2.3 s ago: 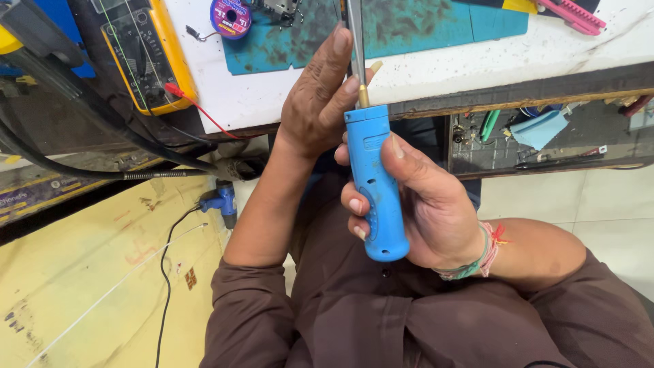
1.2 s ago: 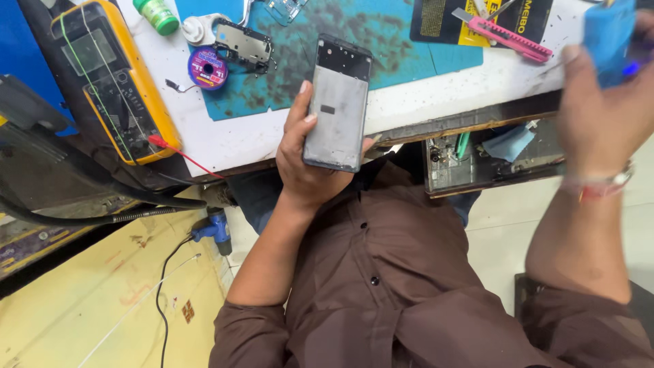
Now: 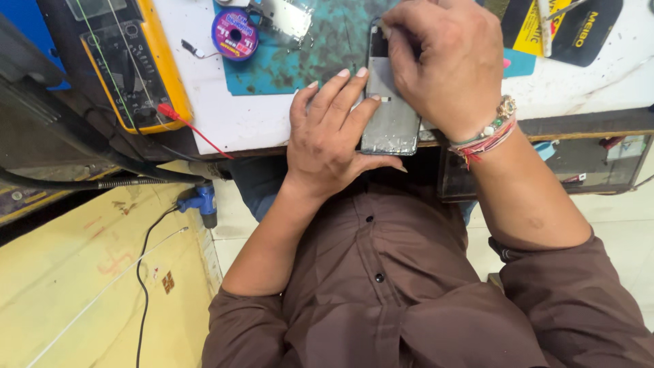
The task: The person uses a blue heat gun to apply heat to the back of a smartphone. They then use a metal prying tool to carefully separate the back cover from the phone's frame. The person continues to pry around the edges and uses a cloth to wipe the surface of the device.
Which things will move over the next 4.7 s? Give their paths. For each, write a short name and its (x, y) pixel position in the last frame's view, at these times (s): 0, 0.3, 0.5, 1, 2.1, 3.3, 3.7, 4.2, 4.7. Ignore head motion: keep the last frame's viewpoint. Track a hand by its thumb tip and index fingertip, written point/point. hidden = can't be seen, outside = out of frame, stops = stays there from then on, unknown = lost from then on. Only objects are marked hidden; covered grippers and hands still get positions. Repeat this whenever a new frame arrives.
grey and black smartphone frame: (392, 97) (393, 99) (395, 101) (394, 99) (395, 89) (382, 69) (382, 69) (368, 69) (360, 66)
curved metal tweezers: (565, 9) (565, 9) (565, 9) hidden hidden (432, 123) (557, 111) (501, 96) (462, 131)
left hand: (404, 162)/(374, 98) (401, 160)/(375, 97) (401, 159)/(376, 99) (399, 156)/(375, 98) (393, 157)/(373, 97) (292, 5)/(279, 23) (433, 131)/(421, 107) (414, 120)/(413, 82) (410, 120)/(408, 89)
right hand: (400, 31)/(393, 27) (400, 31)/(388, 24) (403, 34)/(391, 28) (398, 30)/(392, 30) (464, 55)/(458, 34) (434, 133)/(449, 122) (507, 100)/(507, 96) (481, 89)/(493, 73) (446, 115)/(450, 110)

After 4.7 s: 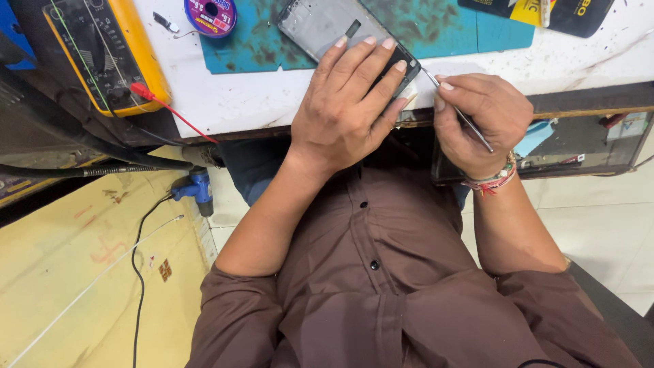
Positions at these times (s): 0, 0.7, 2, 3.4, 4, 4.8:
grey and black smartphone frame: (347, 36) (348, 26) (345, 22) (336, 20) (341, 27) (339, 27)
curved metal tweezers: (459, 110) (449, 100) (430, 81) (401, 31) (409, 49) (465, 84)
right hand: (442, 92)/(446, 86) (430, 74)/(429, 66) (404, 60)/(402, 47) (385, 22)/(375, 8) (396, 36)/(387, 24) (440, 68)/(443, 57)

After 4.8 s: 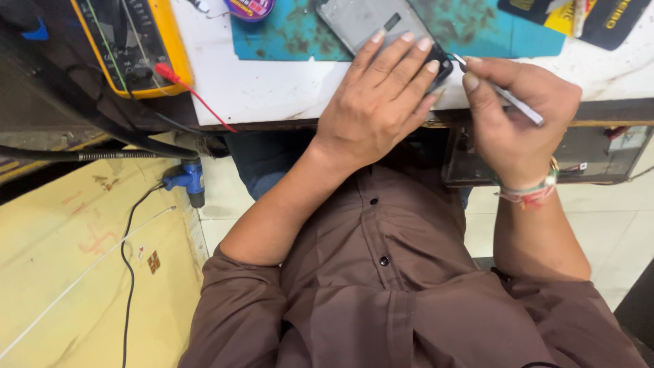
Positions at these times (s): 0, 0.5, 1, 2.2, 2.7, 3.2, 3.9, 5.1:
grey and black smartphone frame: (380, 26) (388, 46) (388, 46) (412, 68) (402, 20) (411, 19) (419, 23) (415, 30)
curved metal tweezers: (501, 92) (486, 137) (543, 117) (457, 103) (440, 115) (544, 69) (564, 18) (540, 40)
left hand: (431, 96)/(431, 60) (427, 132)/(423, 109) (411, 167)/(372, 168) (405, 143)/(415, 106) (371, 68)/outside (388, 46)/outside (397, 55)/outside (399, 53)/outside
right hand: (477, 75)/(481, 63) (459, 136)/(459, 122) (521, 109)/(521, 91) (438, 120)/(447, 103) (427, 114)/(448, 100) (506, 48)/(510, 34) (521, 4)/(523, 5) (502, 13)/(496, 23)

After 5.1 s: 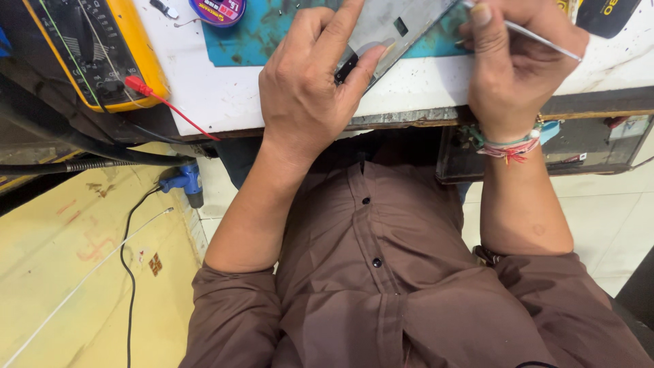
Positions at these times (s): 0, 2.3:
grey and black smartphone frame: (393, 29) (377, 20)
left hand: (378, 53)/outside (346, 48)/(344, 14)
right hand: (484, 5)/(479, 16) (551, 15)/(540, 19)

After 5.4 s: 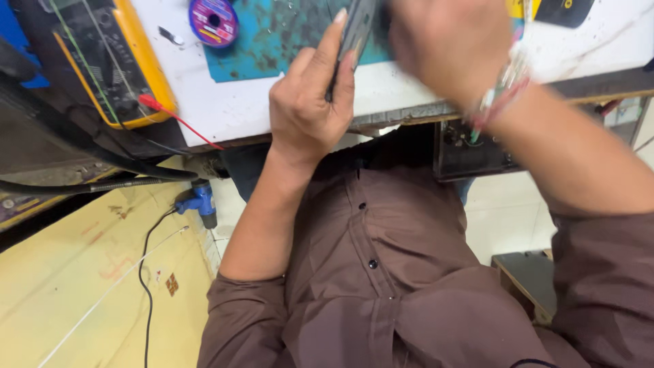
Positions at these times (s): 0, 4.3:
left hand: (350, 55)/(340, 14) (353, 40)/(349, 3)

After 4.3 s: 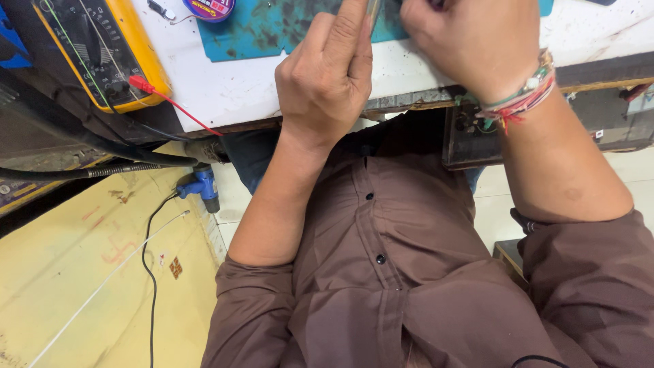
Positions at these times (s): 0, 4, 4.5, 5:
grey and black smartphone frame: (372, 12) (382, 4) (385, 19) (384, 11)
pink utility knife: hidden (539, 16) (486, 104) (506, 68)

